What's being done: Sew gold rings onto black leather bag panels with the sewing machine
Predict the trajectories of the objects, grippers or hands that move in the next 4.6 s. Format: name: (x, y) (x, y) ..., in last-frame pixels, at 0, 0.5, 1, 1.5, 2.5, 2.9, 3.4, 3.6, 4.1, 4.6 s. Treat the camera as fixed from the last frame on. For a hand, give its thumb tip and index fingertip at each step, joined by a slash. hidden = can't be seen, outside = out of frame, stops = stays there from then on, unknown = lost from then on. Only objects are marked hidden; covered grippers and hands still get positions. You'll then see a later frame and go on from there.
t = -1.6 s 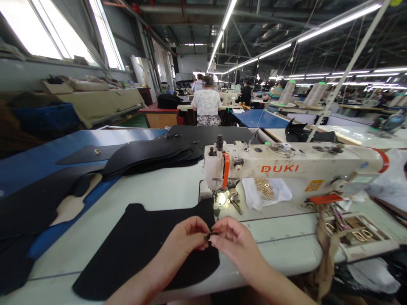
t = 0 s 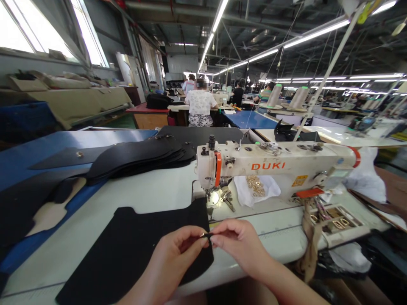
black leather bag panel: (137, 252) (137, 252) (149, 245) (149, 248) (153, 244) (157, 242) (159, 239) (160, 238) (162, 235) (162, 234)
gold ring with black loop: (205, 235) (202, 233) (205, 219) (204, 212) hidden hidden hidden hidden hidden hidden
left hand: (207, 241)/(209, 241) (197, 234)/(201, 236) (200, 224)/(203, 206) (200, 214)/(203, 214) (202, 213)/(205, 219) (203, 214)/(203, 220) stops
right hand: (211, 241)/(211, 238) (209, 235)/(209, 239) (211, 222)/(212, 223) (204, 214)/(205, 215) (212, 232)/(205, 227) (210, 267)/(202, 241) (208, 242)/(202, 234) (207, 239)/(202, 232) stops

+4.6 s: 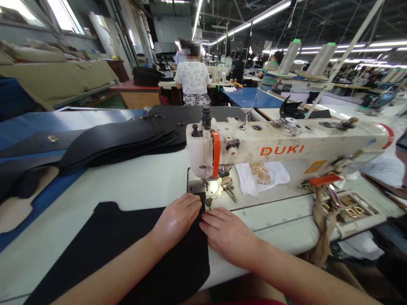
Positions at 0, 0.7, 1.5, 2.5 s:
black leather bag panel: (134, 253) (132, 254) (139, 245) (148, 225)
left hand: (201, 209)/(201, 213) (201, 207)/(204, 209) (203, 202)/(207, 201) (207, 189)/(207, 191)
right hand: (205, 235)/(200, 227) (205, 228)/(200, 216) (208, 212)/(205, 211) (210, 199)/(208, 199)

